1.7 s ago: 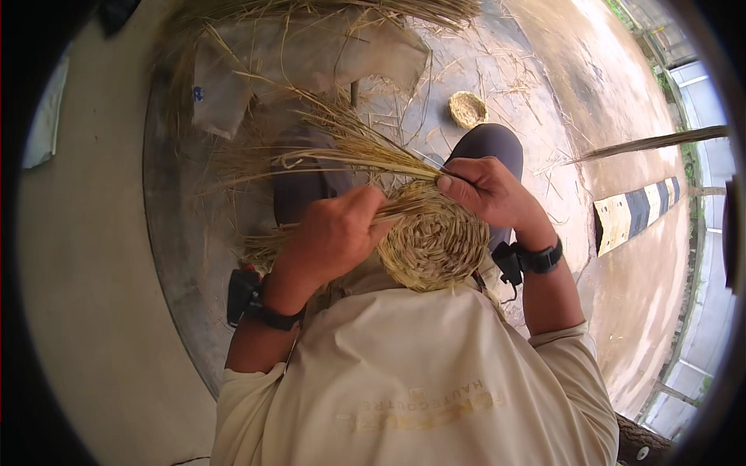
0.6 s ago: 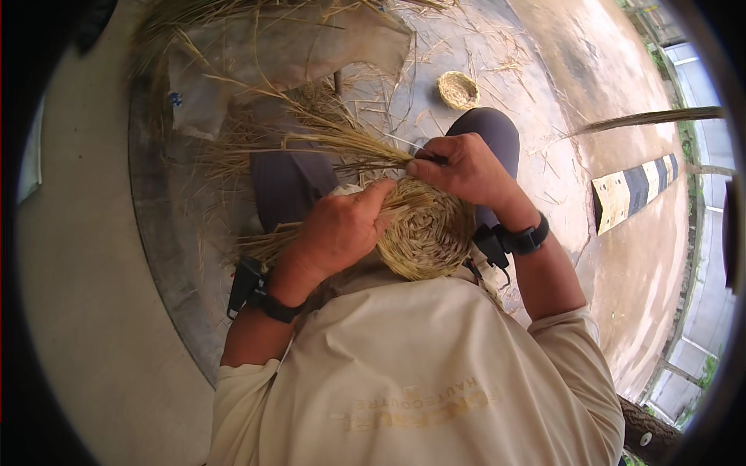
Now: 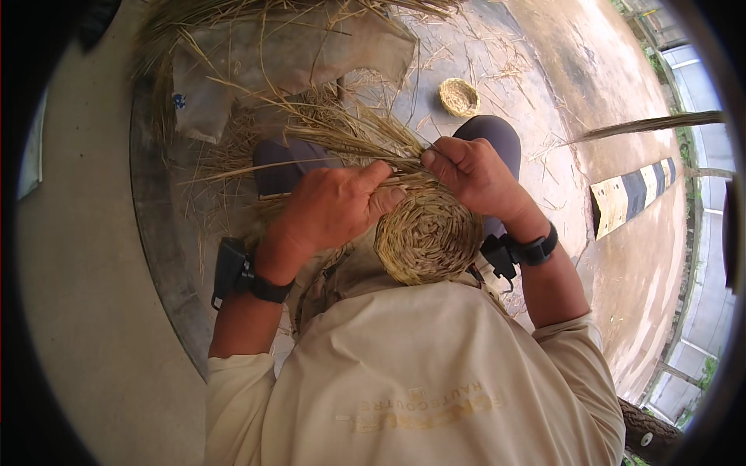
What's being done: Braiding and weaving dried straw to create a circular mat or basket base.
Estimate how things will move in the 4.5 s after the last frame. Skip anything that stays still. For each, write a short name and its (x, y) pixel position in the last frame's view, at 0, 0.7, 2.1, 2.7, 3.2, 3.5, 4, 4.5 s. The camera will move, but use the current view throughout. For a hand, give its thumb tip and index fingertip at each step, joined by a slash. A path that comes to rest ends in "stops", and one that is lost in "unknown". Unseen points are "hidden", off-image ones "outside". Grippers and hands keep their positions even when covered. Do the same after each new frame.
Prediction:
coiled straw basket base with loose straw ends: (428, 233) (424, 231) (429, 240) (430, 242) (432, 237) (435, 214) (405, 221) (411, 185)
metal sewing needle: hidden hidden hidden hidden (488, 134) (361, 304) (384, 243) (403, 193)
left hand: (400, 194)/(382, 176) (386, 187)/(363, 183) (403, 199)/(411, 157) (408, 205)/(387, 193) (410, 201)/(399, 191) (398, 206)/(399, 189) (382, 190)/(365, 189) (373, 174)/(359, 170)
right hand: (425, 159)/(446, 169) (413, 157)/(430, 179) (417, 192)/(422, 193) (425, 201)/(423, 184) (486, 105)/(467, 106) (390, 296)/(375, 284) (446, 233)/(438, 219) (425, 227)/(410, 214)

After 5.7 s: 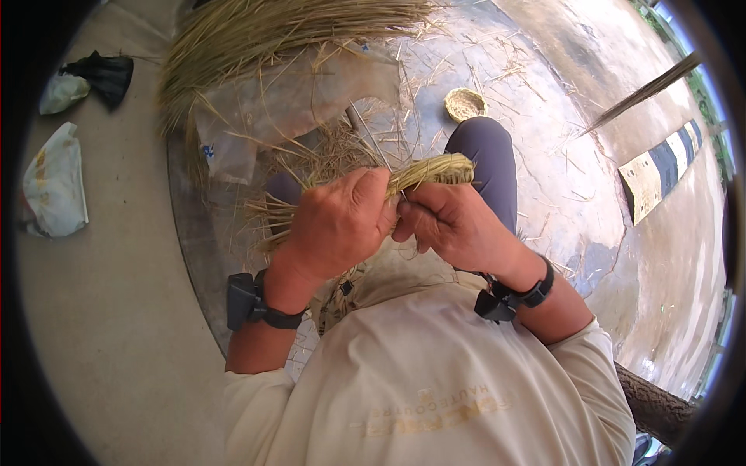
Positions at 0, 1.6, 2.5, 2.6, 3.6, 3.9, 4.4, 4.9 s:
coiled straw basket base with loose straw ends: (427, 177) (364, 256) (374, 260) (375, 260) (356, 231) (346, 218) (352, 215) (358, 204)
metal sewing needle: (386, 163) (383, 194) (376, 201) (378, 201) hidden hidden (345, 235) (336, 224)
left hand: (379, 196)/(375, 169) (329, 236)/(343, 204) (330, 247)/(331, 221) (330, 248)/(330, 224) (327, 225)/(321, 228) (305, 213)/(301, 212) (314, 218)/(310, 210) (325, 222)/(318, 215)
right hand: (408, 218)/(405, 220) (398, 216)/(396, 218) (387, 227)/(402, 220) (388, 227)/(403, 221) (364, 280)/(356, 272) (406, 194)/(396, 199) (362, 245)/(359, 242) (347, 239)/(349, 236)

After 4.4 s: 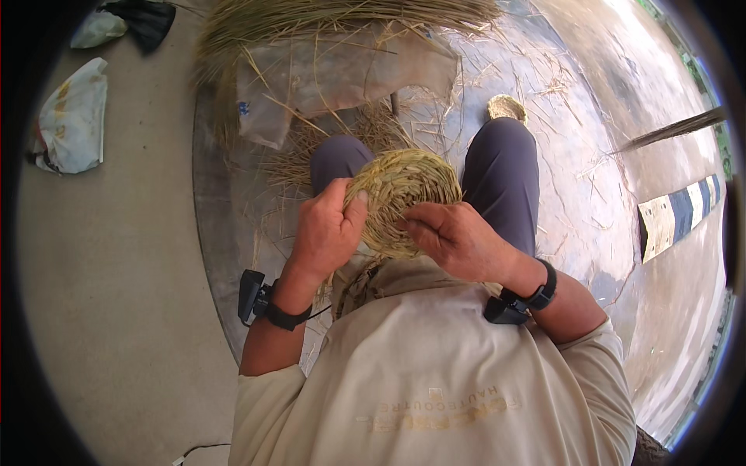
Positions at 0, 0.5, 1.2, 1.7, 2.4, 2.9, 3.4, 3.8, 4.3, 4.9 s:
coiled straw basket base with loose straw ends: (402, 198) (410, 188) (415, 217) (440, 227) (405, 240) (417, 245) (419, 246) (428, 244) (422, 222) (399, 211)
metal sewing needle: (395, 217) (387, 204) (374, 154) (385, 112) (441, 145) (473, 167) (430, 173) (405, 237) (373, 314) (480, 169)
left hand: (363, 194)/(358, 184) (373, 200)/(365, 192) (385, 210)/(382, 188) (403, 220)/(407, 197) (357, 216)/(368, 187) (387, 213)/(406, 184) (385, 220)/(393, 188) (390, 220)/(391, 200) (383, 215)/(383, 194) (361, 197)/(352, 200)
right hand: (412, 230)/(407, 226) (396, 221)/(397, 218) (421, 190)/(434, 196) (395, 130)/(399, 141) (487, 136)/(461, 132) (483, 188)/(475, 207) (439, 186)/(457, 202) (488, 138)/(475, 155) (383, 310)/(373, 308) (499, 174)/(475, 177)

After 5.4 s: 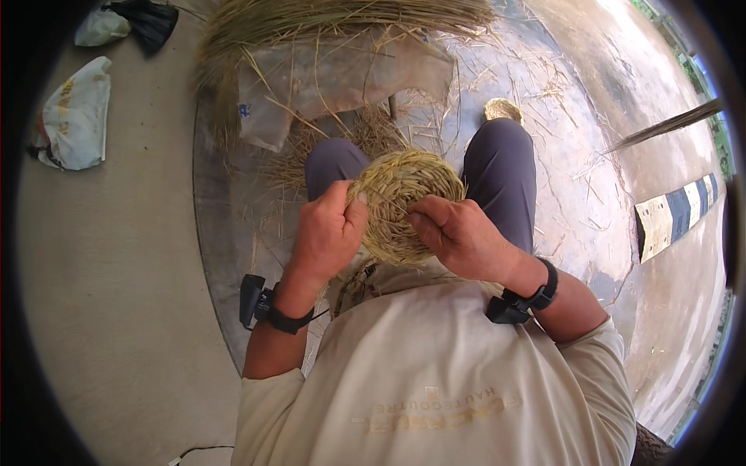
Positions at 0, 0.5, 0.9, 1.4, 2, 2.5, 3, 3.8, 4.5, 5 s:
coiled straw basket base with loose straw ends: (402, 205) (412, 194) (406, 195) (405, 195) (407, 190) (403, 193) (407, 192) (430, 223) (397, 235) (400, 241)
metal sewing needle: (396, 210) (393, 204) (402, 215) (404, 214) (402, 207) (401, 213) (400, 210) (420, 131) (439, 50) (447, 185)
left hand: (362, 195)/(358, 186) (370, 199)/(365, 187) (368, 198)/(360, 183) (361, 191)/(356, 172) (368, 192)/(359, 169) (362, 193)/(355, 172) (363, 194)/(355, 171) (396, 215)/(399, 189) (366, 211)/(364, 198) (369, 210)/(390, 181)
right hand: (415, 223)/(413, 216) (408, 219)/(409, 218) (412, 196)/(398, 218) (438, 223)/(417, 214) (433, 212)/(417, 213) (458, 194)/(451, 187) (456, 205)/(450, 192) (423, 167)/(427, 162) (486, 66)/(461, 55) (466, 200)/(461, 192)

